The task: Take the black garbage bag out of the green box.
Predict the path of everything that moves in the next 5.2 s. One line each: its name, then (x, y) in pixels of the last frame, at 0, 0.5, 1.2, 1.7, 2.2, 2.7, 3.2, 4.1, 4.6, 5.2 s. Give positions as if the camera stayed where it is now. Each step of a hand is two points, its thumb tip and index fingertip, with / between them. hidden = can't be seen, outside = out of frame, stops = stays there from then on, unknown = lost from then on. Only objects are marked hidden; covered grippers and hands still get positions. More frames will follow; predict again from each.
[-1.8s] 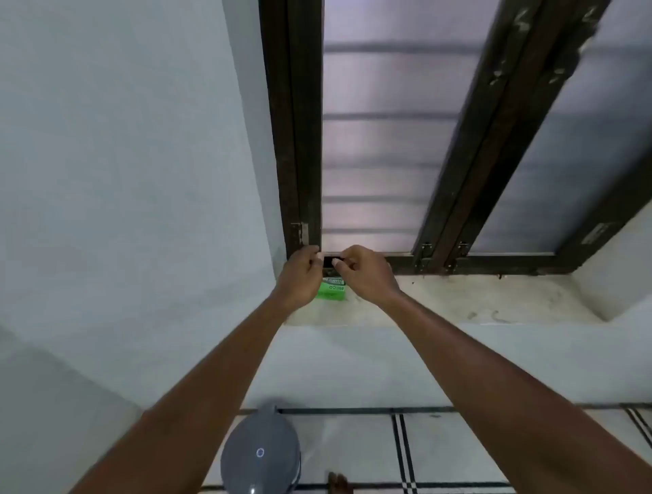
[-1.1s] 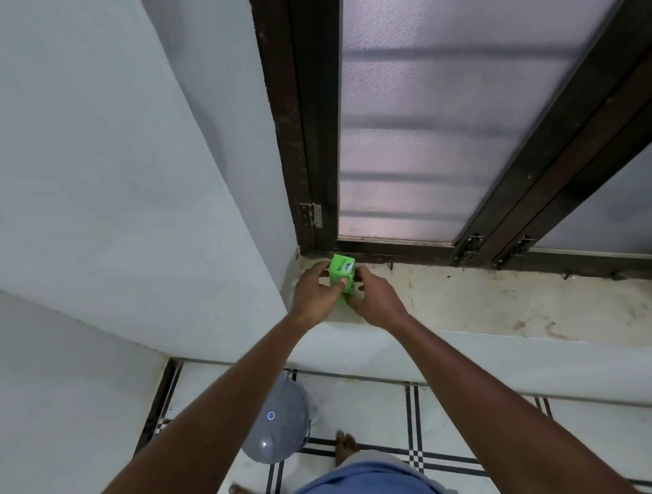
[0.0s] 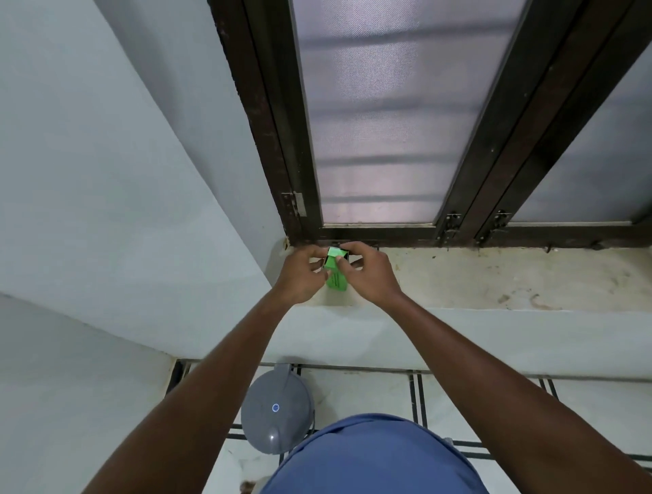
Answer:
roll of black garbage bags: hidden (342, 265) (335, 266) (333, 257) (315, 254) (338, 235) (342, 238) (311, 274) (311, 276) (289, 270)
black garbage bag: hidden hidden hidden hidden hidden hidden hidden (357, 307) (369, 309) (404, 287)
left hand: (327, 271)/(326, 255) (335, 274)/(333, 265) (338, 273)/(336, 266) (335, 260)/(321, 256) (316, 254)/(301, 253) (343, 197)/(322, 225) (322, 212)/(343, 240) (322, 256)/(331, 255) (332, 265)/(334, 254) (311, 251)/(322, 251)
right hand: (339, 255)/(340, 245) (358, 258)/(348, 248) (329, 286)/(333, 250) (327, 280)/(328, 247) (328, 276)/(336, 254) (331, 240)/(331, 245) (351, 230)/(339, 251) (323, 239)/(326, 258) (324, 266)/(356, 225) (332, 250)/(356, 261)

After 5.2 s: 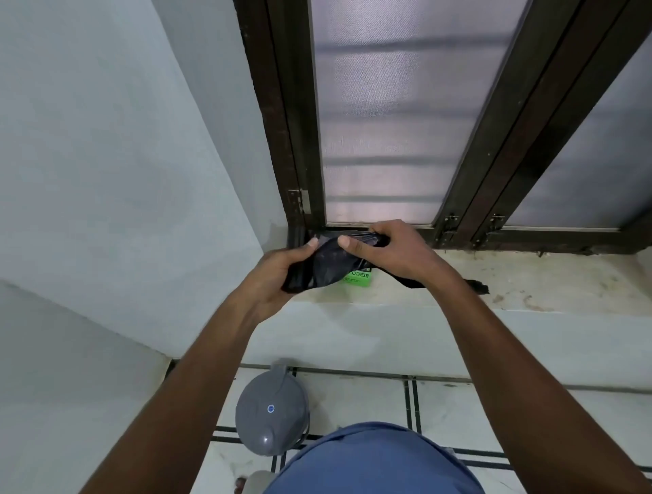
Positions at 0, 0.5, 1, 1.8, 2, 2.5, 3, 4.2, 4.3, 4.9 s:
roll of black garbage bags: (296, 260) (311, 245) (295, 263) (310, 255) (312, 250) (311, 246) (284, 226) (348, 253) (347, 252) (325, 249)
black garbage bag: (405, 277) (394, 277) (451, 275) (395, 233) (394, 238) (401, 229) (499, 268) (465, 247) (449, 238) (449, 238)
left hand: (318, 241)/(327, 243) (312, 227)/(330, 232) (312, 242)/(321, 241) (317, 236)/(325, 235) (319, 235)/(325, 232) (320, 237)/(321, 230) (294, 213)/(303, 208) (342, 248)/(337, 246) (340, 251)/(334, 248) (324, 251)/(321, 238)
right hand: (339, 239)/(359, 253) (332, 234)/(341, 243) (348, 245)/(368, 243) (329, 237)/(344, 259) (331, 233)/(337, 255) (331, 239)/(331, 247) (387, 244)/(388, 260) (384, 269)/(396, 253) (386, 253)/(396, 241) (372, 246)/(369, 244)

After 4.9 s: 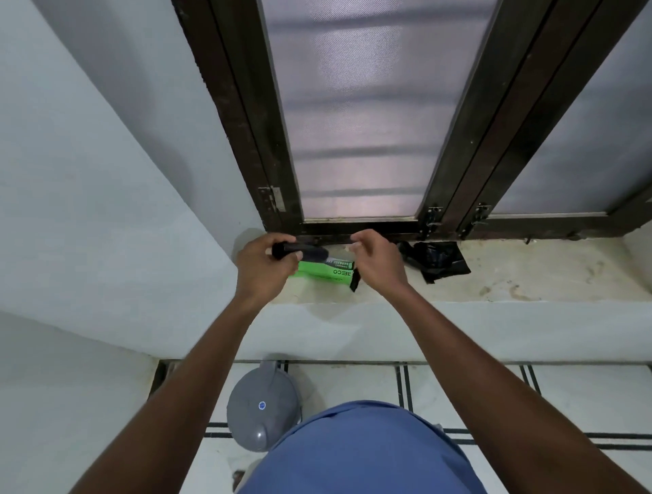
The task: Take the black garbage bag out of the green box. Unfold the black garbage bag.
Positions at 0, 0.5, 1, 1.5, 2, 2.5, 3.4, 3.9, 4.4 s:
green cardboard box: (326, 271) (310, 253) (319, 260) (317, 258) (315, 256) (301, 258) (300, 273) stops
roll of black garbage bags: (301, 252) (283, 236) (318, 249) hidden hidden hidden hidden hidden hidden
black garbage bag: (428, 259) (428, 259) (428, 259) (428, 259) (428, 259) (428, 259) (414, 256) (393, 277) hidden
left hand: (299, 254)/(295, 240) (279, 234)/(277, 220) (290, 241)/(284, 234) (312, 250)/(306, 243) (318, 251)/(315, 250) (294, 253)/(294, 267) (366, 277)/(369, 281) (391, 290)/(382, 283) (289, 283)/(296, 294)
right hand: (352, 244)/(349, 241) (318, 263)/(313, 229) (319, 270)/(323, 235) (314, 266)/(323, 242) (313, 264)/(323, 236) (300, 268)/(303, 240) (414, 285)/(434, 253) (381, 283)/(394, 274) (287, 370)/(319, 298)

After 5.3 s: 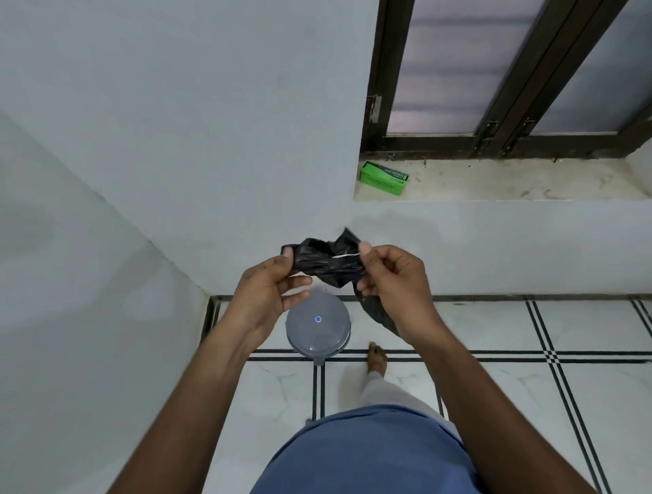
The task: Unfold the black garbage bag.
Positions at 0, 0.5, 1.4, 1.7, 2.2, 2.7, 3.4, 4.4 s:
black garbage bag: (332, 262) (320, 290) (376, 249) (402, 250) (419, 229) (410, 247) (429, 296) (439, 287)
left hand: (294, 255)/(304, 259) (297, 275)/(290, 258) (333, 249)/(323, 268) (375, 240)/(374, 245) (351, 234)/(359, 221) (334, 249)/(332, 245) (352, 248)/(373, 231) (404, 236)/(383, 213)
right hand: (363, 247)/(359, 267) (346, 260)/(345, 257) (405, 235)/(388, 246) (412, 224)/(399, 236) (463, 215)/(433, 211) (453, 220)/(445, 215) (426, 210)/(415, 224) (436, 228)/(431, 229)

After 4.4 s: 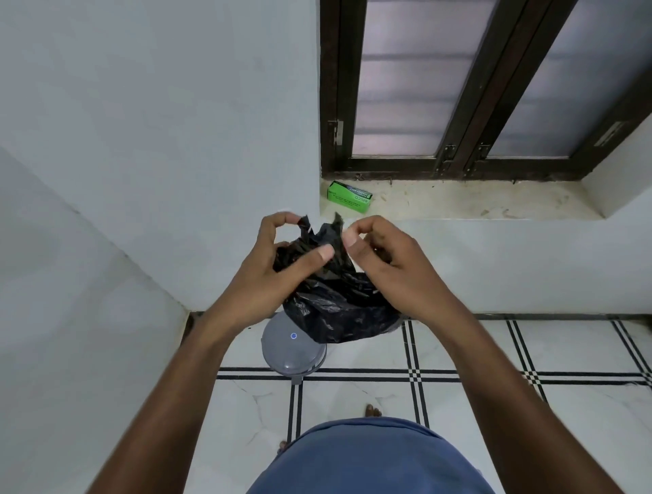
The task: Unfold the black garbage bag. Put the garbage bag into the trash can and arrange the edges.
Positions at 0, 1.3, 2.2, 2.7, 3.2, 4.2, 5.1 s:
black garbage bag: (336, 290) (342, 293) (306, 310) (300, 242) (297, 334) (309, 317) (303, 343)
left hand: (320, 245)/(306, 224) (300, 271)/(313, 240) (301, 297)/(286, 290) (234, 224)/(227, 227) (227, 308)/(226, 313) (246, 289)/(247, 279) (266, 351)/(275, 355)
right hand: (344, 238)/(347, 240) (312, 272)/(308, 212) (363, 252)/(348, 258) (356, 201)/(356, 209) (349, 316)/(351, 319) (350, 279)/(350, 285) (322, 332)/(322, 341)

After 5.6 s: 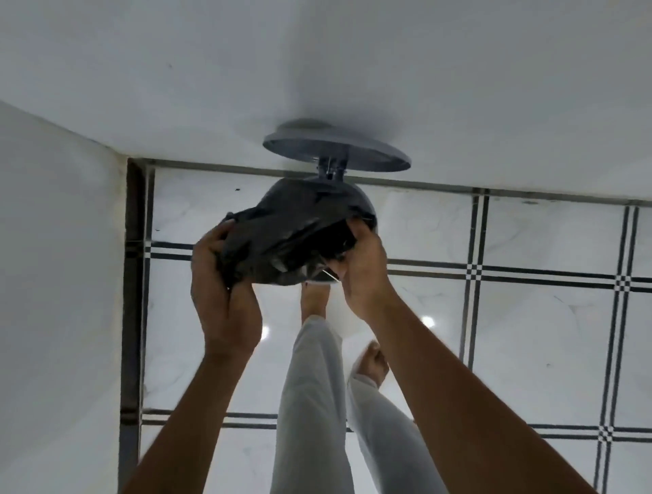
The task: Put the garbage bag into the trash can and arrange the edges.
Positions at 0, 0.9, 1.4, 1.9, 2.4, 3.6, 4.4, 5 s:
black garbage bag: (295, 234) (329, 230) (312, 223) (317, 209) (316, 234) (324, 209) (328, 215) (327, 209)
left hand: (245, 268)/(242, 237) (329, 251)/(331, 246) (261, 225)/(263, 224) (265, 199)/(275, 199) (259, 220)/(273, 221) (289, 187)/(287, 202) (275, 228)/(270, 232) (280, 222)/(286, 221)
right hand: (339, 227)/(338, 218) (359, 229)/(353, 234) (352, 233)/(359, 224) (371, 211)/(362, 215) (376, 218)/(371, 226) (378, 217)/(376, 227) (354, 237)/(345, 242) (337, 225)/(336, 228)

